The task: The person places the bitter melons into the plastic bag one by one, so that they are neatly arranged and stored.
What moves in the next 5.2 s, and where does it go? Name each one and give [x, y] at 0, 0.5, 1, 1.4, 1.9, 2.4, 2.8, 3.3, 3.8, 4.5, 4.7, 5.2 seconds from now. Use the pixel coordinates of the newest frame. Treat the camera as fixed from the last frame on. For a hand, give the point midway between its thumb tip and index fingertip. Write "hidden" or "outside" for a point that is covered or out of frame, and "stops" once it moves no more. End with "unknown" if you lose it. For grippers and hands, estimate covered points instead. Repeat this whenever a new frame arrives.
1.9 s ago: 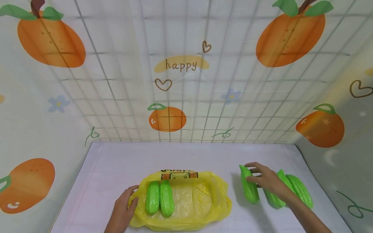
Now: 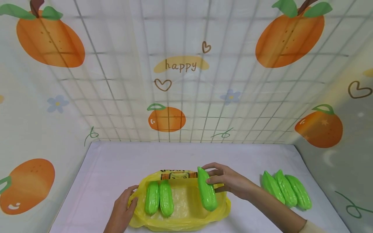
green bitter melon: [207, 189] [194, 197] [186, 200] [181, 197] stops
right hand: [216, 172] [202, 180] [195, 182] [192, 180] [191, 180] [191, 183] [193, 184] [197, 181] [206, 173] [248, 164] [260, 163] [279, 167]

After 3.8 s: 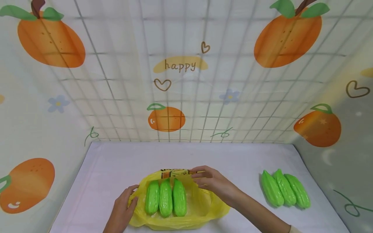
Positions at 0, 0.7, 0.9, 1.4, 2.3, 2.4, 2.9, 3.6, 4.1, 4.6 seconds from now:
green bitter melon: [271, 189] [271, 189] [271, 189] [271, 189] [271, 189] [272, 189] [271, 190] [268, 189] [265, 187] [256, 183]
right hand: [206, 172] [247, 163] [259, 162] [278, 166] [273, 172] [272, 173] [269, 174] [269, 173] [267, 170] [259, 166]

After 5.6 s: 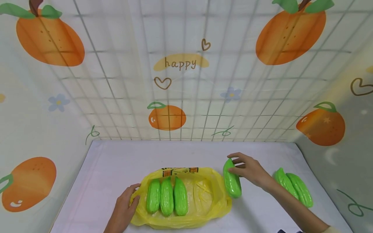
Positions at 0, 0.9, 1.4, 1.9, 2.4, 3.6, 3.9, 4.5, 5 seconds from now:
green bitter melon: [232, 179] [211, 183] [201, 192] [196, 198] [194, 198] [193, 194] stops
right hand: [238, 161] [216, 166] [206, 174] [201, 179] [200, 181] [202, 173] [208, 172] [247, 160] [285, 162]

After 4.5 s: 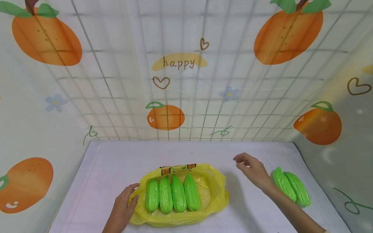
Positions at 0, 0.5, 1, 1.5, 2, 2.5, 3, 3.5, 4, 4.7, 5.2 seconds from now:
green bitter melon: [284, 184] [284, 184] [284, 184] [284, 185] [283, 186] [281, 186] [277, 185] [265, 180] [253, 176] [235, 175] [222, 180]
right hand: [246, 159] [283, 161] [285, 165] [286, 167] [284, 168] [283, 169] [280, 169] [270, 164] [258, 161] [242, 158] [228, 163]

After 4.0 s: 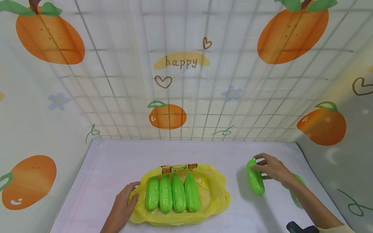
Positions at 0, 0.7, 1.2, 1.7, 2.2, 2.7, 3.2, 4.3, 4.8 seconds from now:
green bitter melon: [255, 177] [237, 175] [223, 180] [213, 183] [206, 190] stops
right hand: [260, 161] [244, 159] [230, 163] [219, 166] [211, 173] [210, 175] [211, 175] [214, 176] [231, 169]

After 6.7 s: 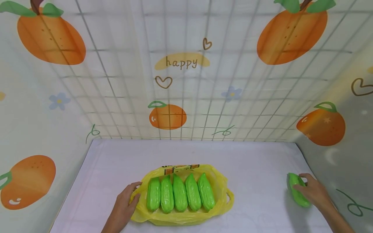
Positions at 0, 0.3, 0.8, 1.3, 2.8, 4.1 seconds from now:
green bitter melon: [299, 190] [299, 190] [299, 190] [297, 187] [245, 172] [206, 187]
right hand: [304, 177] [306, 178] [307, 178] [305, 176] [254, 160] [219, 173]

